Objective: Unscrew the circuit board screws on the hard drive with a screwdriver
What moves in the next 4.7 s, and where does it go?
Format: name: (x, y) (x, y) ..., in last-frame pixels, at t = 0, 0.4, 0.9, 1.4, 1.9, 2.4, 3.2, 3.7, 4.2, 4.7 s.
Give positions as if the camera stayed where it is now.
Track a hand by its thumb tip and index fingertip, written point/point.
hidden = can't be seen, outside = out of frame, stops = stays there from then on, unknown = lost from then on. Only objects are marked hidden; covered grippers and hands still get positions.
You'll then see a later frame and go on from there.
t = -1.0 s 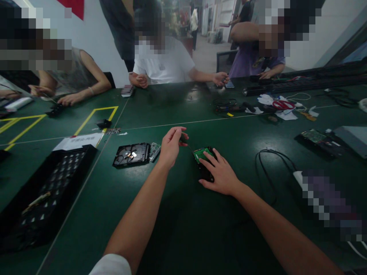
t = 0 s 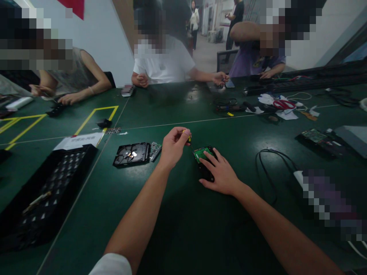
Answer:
left hand: (189, 130)/(189, 131) (190, 130)/(190, 131) (191, 131)/(191, 132) (191, 131)/(191, 132) (191, 131)/(191, 132) (195, 135)/(194, 133) (198, 137)/(196, 135) (191, 133)/(198, 130) (196, 136)/(195, 135) (193, 134)/(199, 134)

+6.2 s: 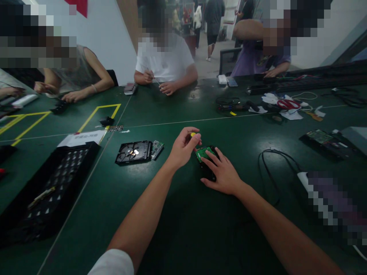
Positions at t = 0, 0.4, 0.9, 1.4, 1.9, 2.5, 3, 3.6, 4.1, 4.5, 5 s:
left hand: (200, 135)/(200, 133) (198, 132)/(201, 136) (195, 131)/(196, 132) (195, 131)/(192, 133) (193, 130)/(199, 134) (202, 136)/(205, 134) (200, 135)/(197, 136) (197, 132)/(195, 133) (197, 132)/(196, 131) (207, 142)/(198, 138) (201, 137)/(202, 132)

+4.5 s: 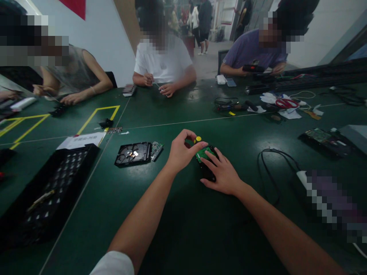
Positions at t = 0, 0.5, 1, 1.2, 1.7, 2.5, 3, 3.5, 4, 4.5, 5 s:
small screwdriver with black and yellow handle: (196, 142) (195, 140) (195, 140) (193, 141) (192, 140) (193, 139) (192, 139) (191, 138) stops
left hand: (206, 143)/(197, 139) (200, 138)/(201, 133) (200, 138)/(203, 134) (201, 138)/(202, 138) (199, 136)/(201, 134) (200, 137)/(197, 134) (202, 140)/(194, 136) (200, 138)/(196, 135) (201, 139)/(196, 135) (199, 137)/(198, 131) (199, 138)/(200, 131)

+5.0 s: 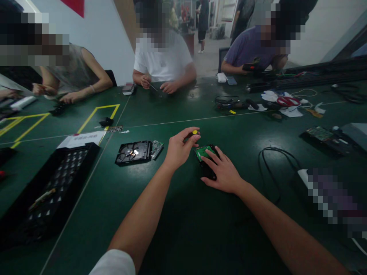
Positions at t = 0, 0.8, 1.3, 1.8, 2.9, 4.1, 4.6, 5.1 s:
left hand: (199, 136)/(201, 129) (200, 135)/(200, 128) (199, 136)/(201, 128) (203, 138)/(196, 136) (198, 138)/(200, 131) (199, 137)/(200, 126) (199, 136)/(199, 129) (198, 136)/(198, 125)

